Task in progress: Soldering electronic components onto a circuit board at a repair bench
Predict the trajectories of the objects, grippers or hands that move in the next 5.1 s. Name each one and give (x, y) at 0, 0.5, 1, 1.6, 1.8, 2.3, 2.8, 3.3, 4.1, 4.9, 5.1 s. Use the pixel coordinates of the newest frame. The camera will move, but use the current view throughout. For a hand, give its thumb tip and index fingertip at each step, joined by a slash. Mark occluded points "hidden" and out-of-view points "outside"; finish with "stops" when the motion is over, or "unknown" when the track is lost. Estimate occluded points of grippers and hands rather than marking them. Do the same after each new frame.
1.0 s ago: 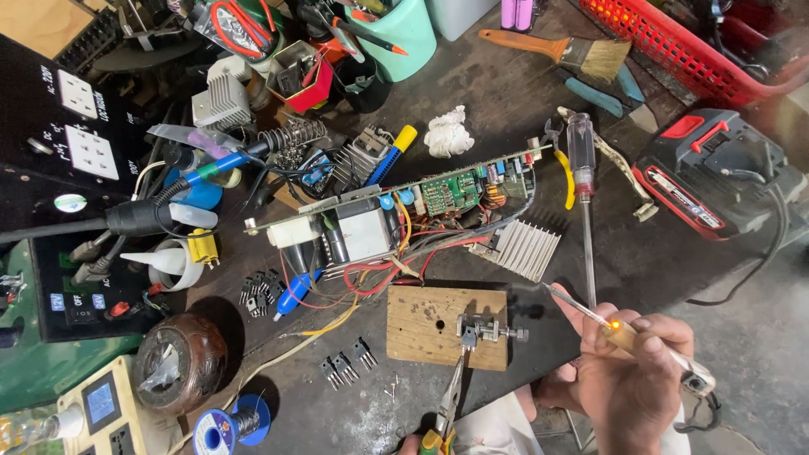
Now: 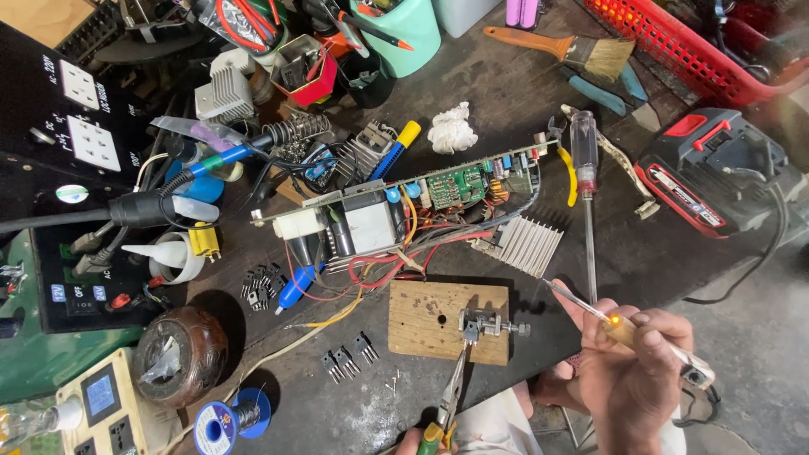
wooden-handled soldering iron: (626, 332) (626, 332) (633, 332) (629, 343) (639, 364) (623, 450) outside outside outside outside outside
green and yellow long-nose pliers: hidden hidden (413, 449) (328, 432) stops
right hand: (645, 336)/(645, 331) (645, 337)/(644, 332) (656, 343)/(654, 337) (654, 360)/(651, 353) (671, 383)/(658, 374) outside outside outside outside outside outside

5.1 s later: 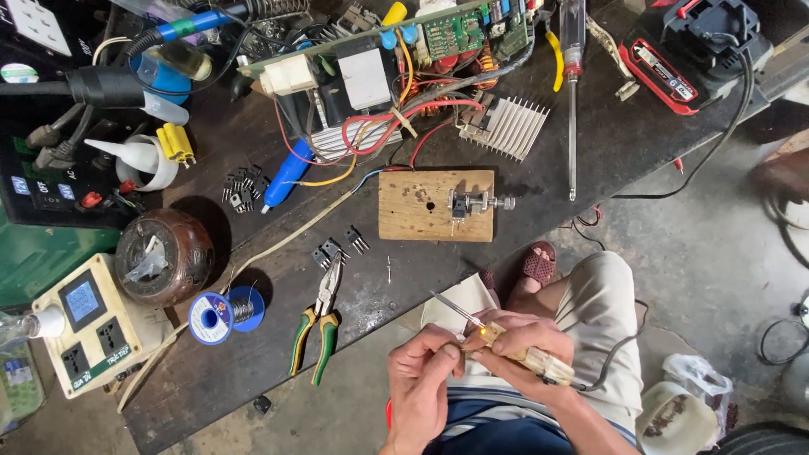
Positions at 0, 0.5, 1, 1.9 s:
wooden-handled soldering iron: (501, 341) (542, 329) (585, 236) outside
left hand: (455, 349)/(459, 362) (476, 357)/(484, 364) (626, 281)/(629, 283) (775, 118)/(772, 121)
right hand: (476, 357)/(498, 347) (592, 339)/(538, 303) (559, 309)/(537, 284) outside

